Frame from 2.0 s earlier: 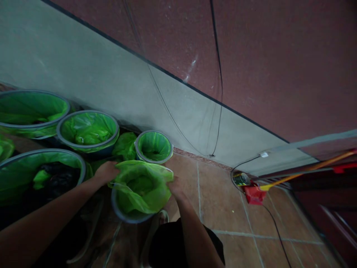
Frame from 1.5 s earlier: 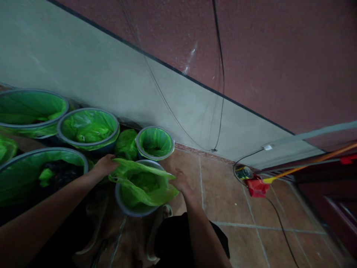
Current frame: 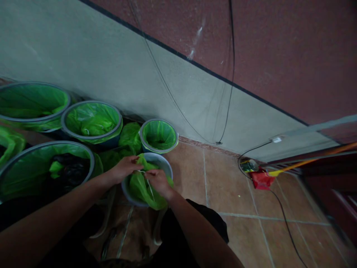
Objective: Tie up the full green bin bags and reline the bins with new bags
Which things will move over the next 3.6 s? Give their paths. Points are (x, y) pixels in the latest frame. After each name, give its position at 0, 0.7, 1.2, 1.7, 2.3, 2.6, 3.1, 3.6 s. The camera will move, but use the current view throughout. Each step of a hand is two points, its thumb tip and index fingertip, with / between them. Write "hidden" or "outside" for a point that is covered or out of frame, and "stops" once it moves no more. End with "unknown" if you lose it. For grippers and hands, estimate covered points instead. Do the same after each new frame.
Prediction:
green bin bag with white drawstring: (147, 187) (147, 187) (146, 186) (148, 177) (148, 180) (146, 182) (149, 181) (146, 182)
left hand: (146, 167)/(144, 164) (139, 173)/(140, 172) (142, 179)/(141, 180) (137, 160)/(135, 161) (142, 147)/(140, 144) (153, 148)/(153, 140) (152, 155)/(150, 161) (151, 158)/(151, 163)
right hand: (144, 174)/(143, 177) (140, 175)/(142, 180) (143, 177)/(144, 179) (159, 159)/(157, 159) (153, 159)/(154, 153) (145, 161)/(144, 168) (168, 153)/(169, 148) (154, 175)/(156, 182)

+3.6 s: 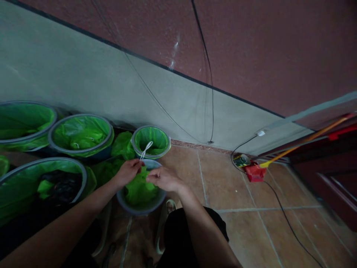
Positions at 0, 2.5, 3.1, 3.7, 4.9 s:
left hand: (144, 164)/(145, 169) (141, 168)/(136, 176) (149, 175)/(149, 174) (150, 170)/(149, 174) (146, 171)/(144, 170)
right hand: (148, 181)/(151, 187) (160, 169)/(158, 171) (147, 171)/(144, 173) (147, 176)/(144, 177) (146, 174)/(144, 176)

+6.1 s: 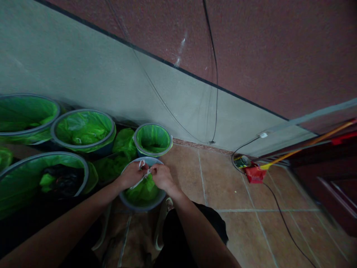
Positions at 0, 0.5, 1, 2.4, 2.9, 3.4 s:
green bin bag with white drawstring: (143, 189) (142, 188) (143, 188) (134, 152) (120, 121) (128, 129)
left hand: (148, 171)/(148, 173) (136, 175)/(139, 175) unknown

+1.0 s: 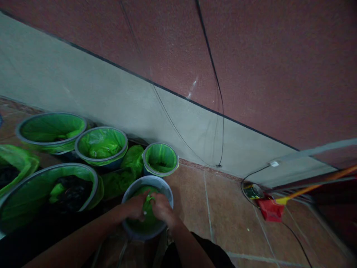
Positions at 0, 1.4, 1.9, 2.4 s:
green bin bag with white drawstring: (147, 210) (145, 170) (135, 139) (139, 145)
right hand: (151, 204)/(149, 205) (165, 164)/(162, 163) unknown

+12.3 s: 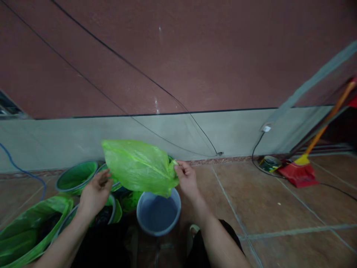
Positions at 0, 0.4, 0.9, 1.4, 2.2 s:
empty green bin bag: (142, 167) (143, 141) (186, 158) (161, 156) (155, 169)
right hand: (176, 165)/(174, 164) (150, 184)/(150, 171) (150, 187)/(148, 173) (165, 179)/(168, 167) (179, 174)/(175, 168)

